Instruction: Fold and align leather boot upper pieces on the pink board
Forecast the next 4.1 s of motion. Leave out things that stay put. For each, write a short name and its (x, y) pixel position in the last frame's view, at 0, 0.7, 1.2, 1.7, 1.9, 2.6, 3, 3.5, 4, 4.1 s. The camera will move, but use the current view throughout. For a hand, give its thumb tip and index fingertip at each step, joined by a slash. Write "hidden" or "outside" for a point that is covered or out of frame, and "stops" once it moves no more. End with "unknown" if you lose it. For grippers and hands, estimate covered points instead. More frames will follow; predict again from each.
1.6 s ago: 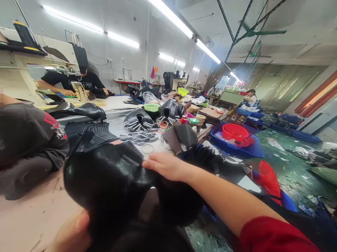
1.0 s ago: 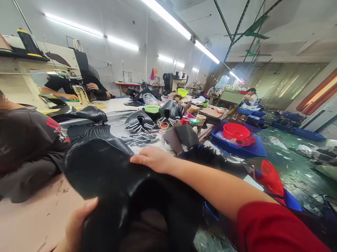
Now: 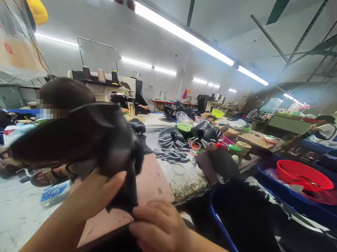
assembled black leather boot upper: (100, 143) (139, 184) (136, 185) (139, 184) (138, 184) (137, 177) (140, 177) (142, 180) (139, 183) (139, 176)
left hand: (130, 169)/(133, 157) (122, 227)/(130, 220) (136, 232)/(139, 219) outside/(148, 215) outside/(150, 215) (139, 201)/(142, 195) (129, 207)/(140, 188) (130, 209)/(141, 201) (125, 214)/(136, 208) (129, 196)/(135, 194)
right hand: (137, 248)/(129, 232) (134, 223)/(138, 209) (145, 200)/(143, 201) (151, 205)/(149, 208) (156, 192)/(153, 191) (147, 199)/(138, 194) (137, 221)/(131, 203) (140, 249)/(132, 227) (154, 201)/(155, 207) (157, 188)/(158, 190)

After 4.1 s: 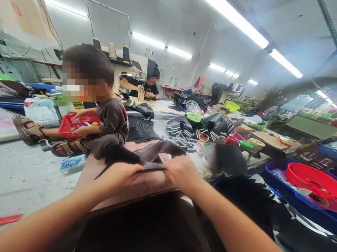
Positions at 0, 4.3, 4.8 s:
black leather side piece with white patch: hidden (286, 200) (158, 159)
right hand: (164, 171)/(165, 173) (298, 180)/(292, 184) (166, 162)/(161, 164)

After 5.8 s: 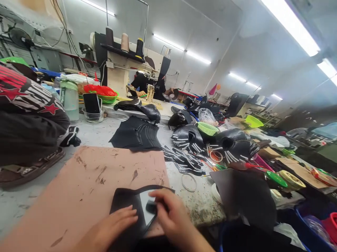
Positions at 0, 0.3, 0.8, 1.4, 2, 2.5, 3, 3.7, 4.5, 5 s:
black leather side piece with white patch: (134, 209) (131, 201) (131, 201) (131, 201) (126, 216) (131, 214) (136, 213) (140, 210) (129, 204) (149, 214)
narrow black leather strip: (152, 207) (135, 224) (141, 225) (128, 222) (117, 193) (127, 191) (134, 186) (138, 184) (137, 184) hidden
black fabric panel: hidden hidden hidden hidden hidden hidden hidden hidden (127, 135) (132, 130)
left hand: outside/(135, 218) (137, 221)/(137, 232) (138, 224)/(134, 235) (123, 213)/(121, 223) (110, 218)/(118, 208) (117, 220)/(120, 208) (122, 217)/(127, 204) (141, 225)/(137, 202) (123, 161)/(119, 165) (129, 130)/(126, 128)
right hand: (161, 204)/(150, 198) (140, 221)/(137, 224) (155, 217)/(153, 225) (142, 223)/(133, 216) (122, 192)/(124, 195) (133, 192)/(133, 187) (145, 181)/(148, 180) (148, 181)/(152, 180) (110, 224)/(123, 210) unknown

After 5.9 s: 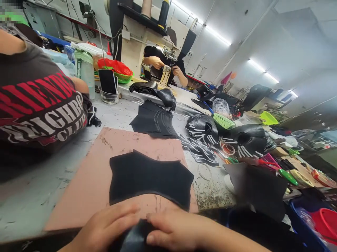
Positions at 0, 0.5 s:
black leather side piece with white patch: (138, 238) (128, 235)
left hand: (117, 226)/(137, 212) (92, 241)/(114, 227)
right hand: (146, 243)/(146, 234) (133, 209)/(139, 209)

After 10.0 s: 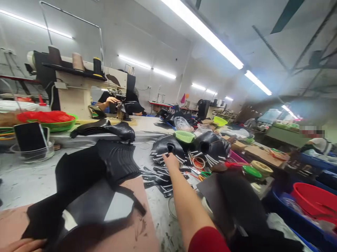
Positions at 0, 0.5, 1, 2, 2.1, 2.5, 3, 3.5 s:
curved black leather vamp piece: (168, 145) (165, 146) hidden hidden outside outside outside hidden
right hand: (163, 155)/(167, 156) (175, 144)/(174, 144) outside outside outside outside outside outside

